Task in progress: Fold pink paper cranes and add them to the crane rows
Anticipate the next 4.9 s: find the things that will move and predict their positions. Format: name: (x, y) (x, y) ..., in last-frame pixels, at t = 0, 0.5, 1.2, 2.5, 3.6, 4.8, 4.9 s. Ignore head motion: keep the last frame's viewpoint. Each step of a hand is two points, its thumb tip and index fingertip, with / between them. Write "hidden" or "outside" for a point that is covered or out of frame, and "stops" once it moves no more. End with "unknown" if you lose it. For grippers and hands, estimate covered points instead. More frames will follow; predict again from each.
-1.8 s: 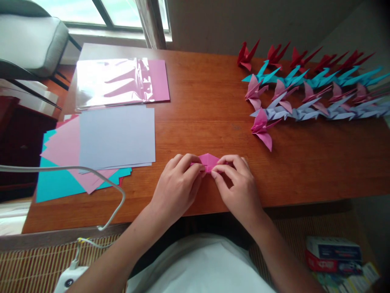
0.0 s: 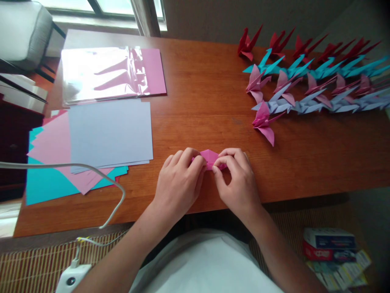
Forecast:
left hand: (203, 165)/(203, 168) (203, 165)/(203, 167) (204, 165)/(202, 167) (195, 169)/(203, 163) (201, 175)/(205, 155) (199, 171)/(207, 164) (200, 171)/(206, 165)
right hand: (218, 167)/(215, 169) (218, 167)/(216, 171) (215, 165)/(214, 169) (218, 165)/(214, 166) (212, 181)/(203, 164) (215, 170)/(211, 170) (215, 170)/(211, 170)

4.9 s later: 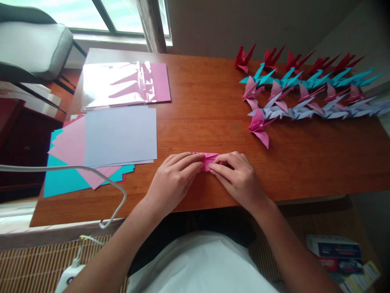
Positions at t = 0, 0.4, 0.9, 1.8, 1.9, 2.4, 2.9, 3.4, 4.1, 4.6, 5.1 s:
partly folded pink paper crane: (208, 161) (208, 160) (207, 159) (208, 159) (208, 159) (208, 159) (208, 159) (208, 159) (208, 160) (202, 161) (198, 167)
left hand: (199, 170)/(205, 165) (201, 166)/(205, 165) (202, 163)/(206, 164) (203, 162)/(206, 162) (204, 162)/(206, 162) (203, 163)/(206, 162) (204, 162)/(206, 162) (203, 162)/(206, 162) (195, 167)/(207, 158) (189, 167)/(199, 161) (180, 164)/(188, 155)
right hand: (214, 169)/(210, 170) (214, 165)/(212, 168) (215, 163)/(212, 166) (215, 162)/(212, 165) (215, 162)/(212, 165) (215, 163)/(213, 165) (218, 164)/(213, 163) (214, 161)/(212, 162) (212, 161)/(208, 150) (209, 157)/(207, 155) (207, 161)/(209, 165)

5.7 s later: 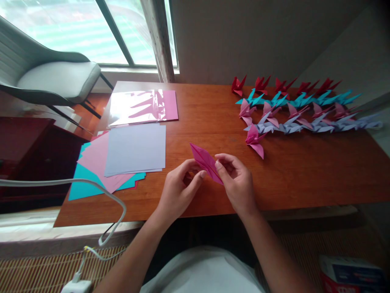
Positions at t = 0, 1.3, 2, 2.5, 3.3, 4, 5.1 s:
right hand: (217, 164)/(215, 159) (211, 166)/(210, 168) (209, 169)/(202, 164) (213, 169)/(207, 165) (215, 169)/(208, 166) (214, 174)/(205, 166) (214, 171)/(211, 167)

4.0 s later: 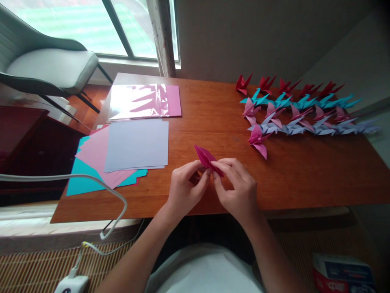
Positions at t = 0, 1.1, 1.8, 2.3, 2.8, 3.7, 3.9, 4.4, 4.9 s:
partly folded pink paper crane: (208, 161) (219, 162) (216, 165) (215, 175) (216, 177) (217, 181) (217, 182) (220, 166) (228, 156)
left hand: (211, 171)/(214, 171) (213, 175)/(210, 164) (211, 172)/(209, 160) (217, 177)/(214, 182) (219, 181)/(218, 185) (223, 185)/(217, 190) (223, 184)/(217, 190) (226, 185)/(220, 186) (223, 176)/(218, 182)
right hand: (218, 173)/(210, 165) (219, 170)/(215, 166) (215, 172)/(214, 167) (216, 171)/(216, 175) (218, 167)/(218, 172) (224, 158)/(224, 161) (226, 155)/(225, 161) (222, 156)/(227, 169) (233, 146)/(233, 157)

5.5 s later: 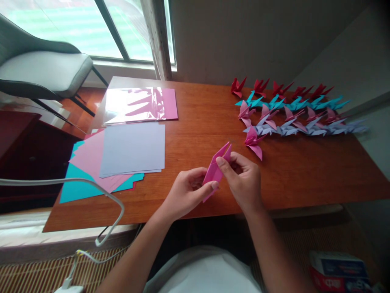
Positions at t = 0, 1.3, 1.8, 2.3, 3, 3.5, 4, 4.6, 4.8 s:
partly folded pink paper crane: (216, 169) (207, 165) (210, 174) (212, 164) (214, 168) (211, 169) stops
left hand: (221, 185)/(219, 184) (212, 177)/(208, 172) (210, 175)/(207, 183) (214, 177)/(217, 181) (215, 178)/(218, 189) (212, 175)/(218, 181) (212, 174)/(214, 187) (208, 171)/(216, 177) (208, 171)/(217, 178)
right hand: (217, 160)/(220, 170) (208, 176)/(206, 175) (211, 175)/(212, 178) (213, 172)/(212, 170) (218, 168)/(218, 168) (214, 175)/(213, 172) (212, 176)/(203, 175) (214, 170)/(212, 166) (215, 169)/(212, 170)

